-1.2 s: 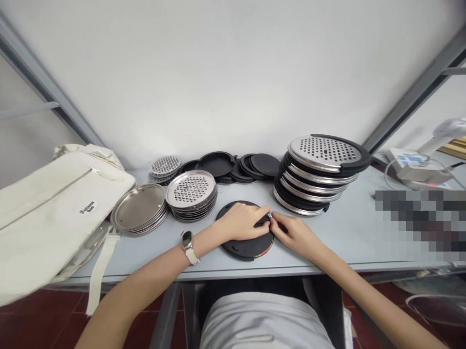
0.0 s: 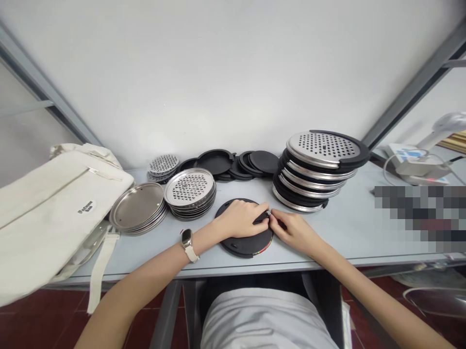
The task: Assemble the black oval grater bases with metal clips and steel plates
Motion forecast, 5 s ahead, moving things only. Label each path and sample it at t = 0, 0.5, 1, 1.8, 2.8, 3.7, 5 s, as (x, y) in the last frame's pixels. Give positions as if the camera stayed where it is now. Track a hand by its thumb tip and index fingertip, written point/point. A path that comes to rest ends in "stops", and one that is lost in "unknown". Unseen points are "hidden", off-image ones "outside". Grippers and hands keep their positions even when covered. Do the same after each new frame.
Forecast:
right hand: (270, 219)/(276, 229) (270, 222)/(276, 232) (270, 215)/(274, 225) (270, 217)/(267, 221) (270, 217)/(265, 219) (269, 216)/(266, 220) (270, 218)/(270, 226)

